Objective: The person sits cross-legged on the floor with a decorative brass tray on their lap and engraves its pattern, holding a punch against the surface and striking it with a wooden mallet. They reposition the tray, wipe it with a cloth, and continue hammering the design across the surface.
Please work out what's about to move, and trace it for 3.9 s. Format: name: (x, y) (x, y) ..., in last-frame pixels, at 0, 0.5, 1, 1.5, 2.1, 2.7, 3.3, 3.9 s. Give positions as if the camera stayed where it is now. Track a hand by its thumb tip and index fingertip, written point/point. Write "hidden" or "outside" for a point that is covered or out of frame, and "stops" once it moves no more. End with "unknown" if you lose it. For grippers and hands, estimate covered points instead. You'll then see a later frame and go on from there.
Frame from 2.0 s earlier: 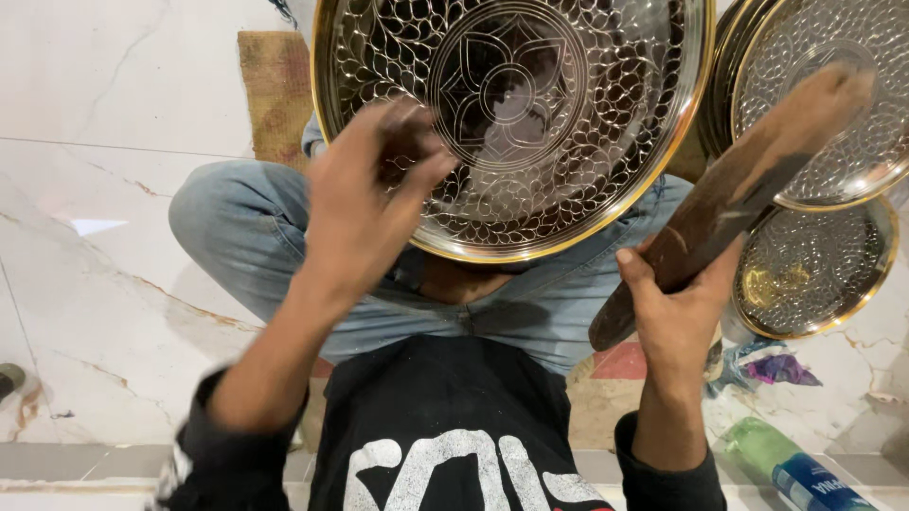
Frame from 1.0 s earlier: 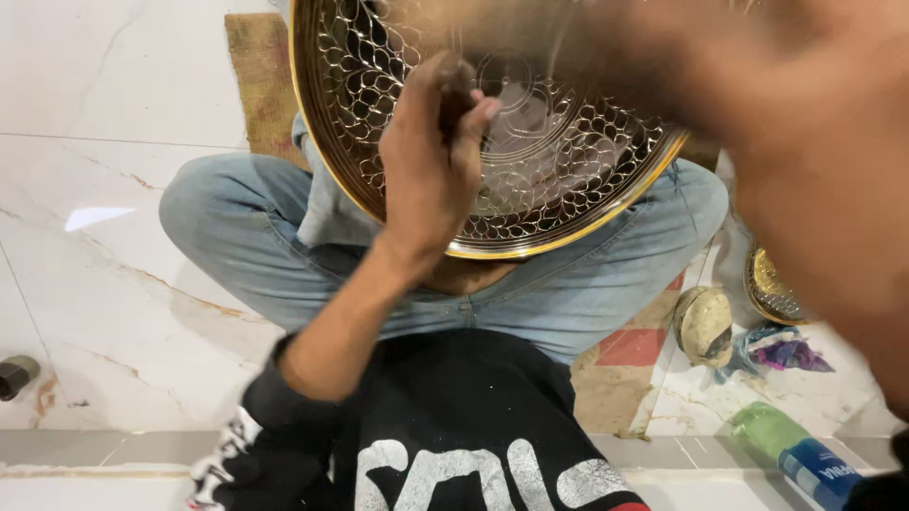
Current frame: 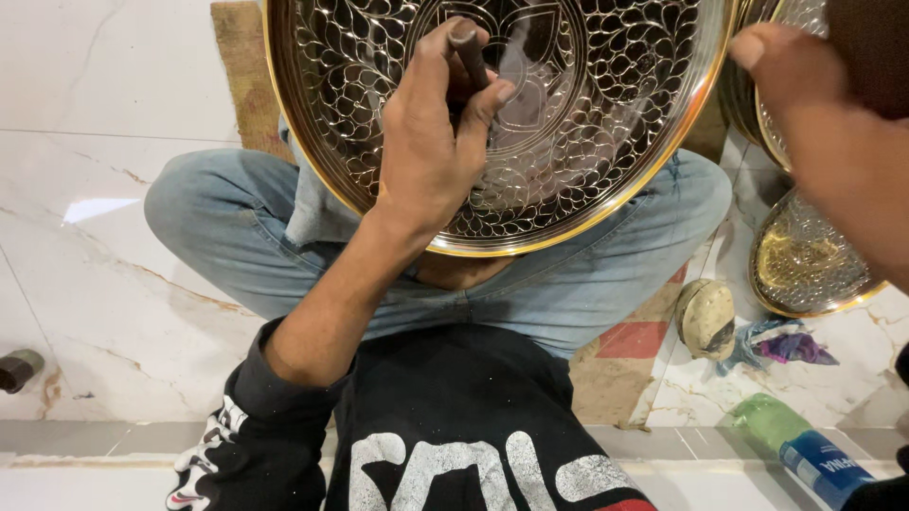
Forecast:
metal punch: (470, 60) (585, 94) (586, 97) (532, 40) (470, 57) (556, 54) (281, 26) (621, 80)
wooden mallet stick: (869, 54) (765, 153) (740, 157) (759, 131) (660, 50) (740, 102) (607, 218) (765, 224)
left hand: (511, 84)/(474, 31) (552, 114)/(606, 64) (548, 125)/(600, 81) (532, 90)/outside (507, 83)/(476, 45) (545, 95)/(569, 28) (346, 46)/(298, 10) (591, 108)/(655, 53)
right hand: (746, 129)/(749, 71) (743, 220)/(814, 154) (713, 241)/(807, 175) (727, 217)/(832, 148) (760, 132)/(773, 68) (770, 168)/(808, 85) (637, 254)/(613, 172) (662, 263)/(760, 223)

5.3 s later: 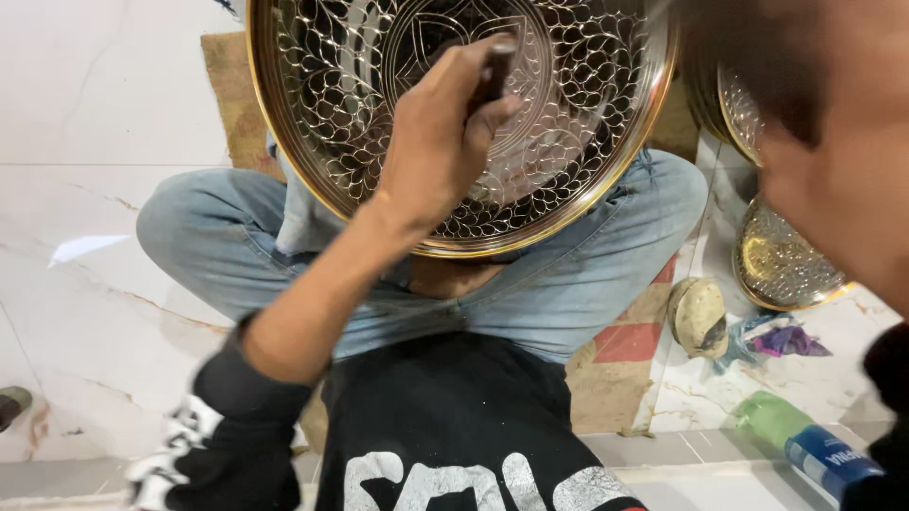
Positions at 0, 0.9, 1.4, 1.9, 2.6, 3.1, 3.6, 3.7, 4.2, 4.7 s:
engraved brass tray: (463, 68) (463, 68) (471, 69) (475, 73) (479, 72) (478, 76) (474, 73) (475, 71) (478, 76) (483, 73)
metal punch: (493, 74) (555, 84) (511, 67) (584, 112) (584, 100) (580, 102) (495, 82) (508, 78) (581, 106) (568, 104)
wooden mallet stick: (753, 64) (827, 112) (828, 89) (802, 194) (772, 212) (748, 154) (716, 82) (699, 98) (713, 170) (754, 161)
left hand: (518, 100)/(505, 45) (550, 110)/(570, 61) (528, 102)/(516, 27) (551, 138)/(610, 91) (556, 138)/(611, 93) (540, 129)/(592, 81) (518, 112)/(502, 56) (532, 112)/(525, 52) (547, 135)/(605, 81) (539, 133)/(583, 84)
right hand: (753, 112)/outside (754, 197)/(805, 110) (778, 161)/(841, 102) (705, 218)/(790, 164) (665, 256)/(779, 213) (701, 210)/(772, 131) (759, 169)/(780, 68) (748, 181)/(803, 86) (682, 217)/(763, 177) (697, 209)/(787, 136)

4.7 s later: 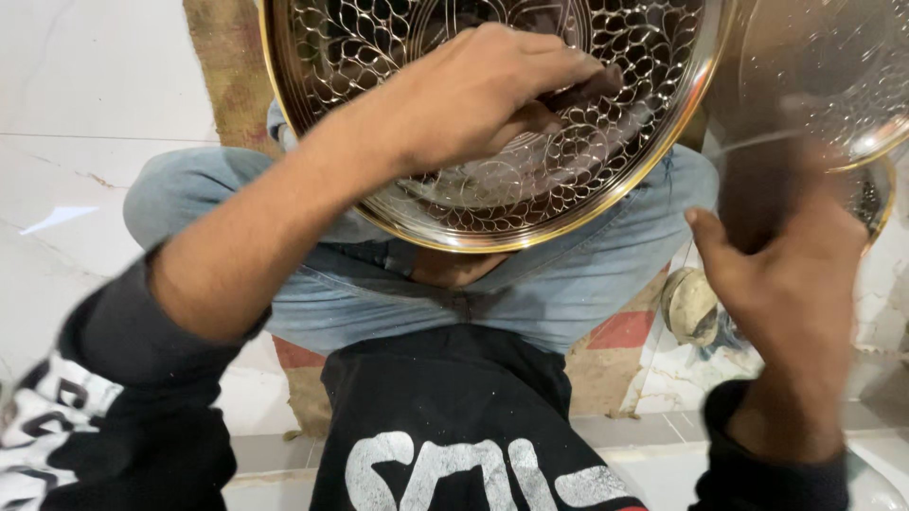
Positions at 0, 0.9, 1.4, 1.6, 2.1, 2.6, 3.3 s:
metal punch: (582, 89) (451, 130) (572, 106) (353, 8) (407, 82) (404, 99) (555, 102)
wooden mallet stick: (767, 156) (591, 75) (691, 178) (720, 219) (692, 30) (501, 12) (778, 151)
left hand: (550, 119)/(600, 69) (494, 109)/(461, 94) (553, 119)/(596, 72) (438, 26)/(405, 9) (448, 90)/(400, 51) (452, 102)/(412, 83) (517, 127)/(573, 87)
right hand: (704, 202)/(804, 133) (698, 111)/outside (694, 241)/(753, 144) (652, 268)/(751, 196) (664, 118)/outside (660, 82)/outside (661, 211)/(752, 143)

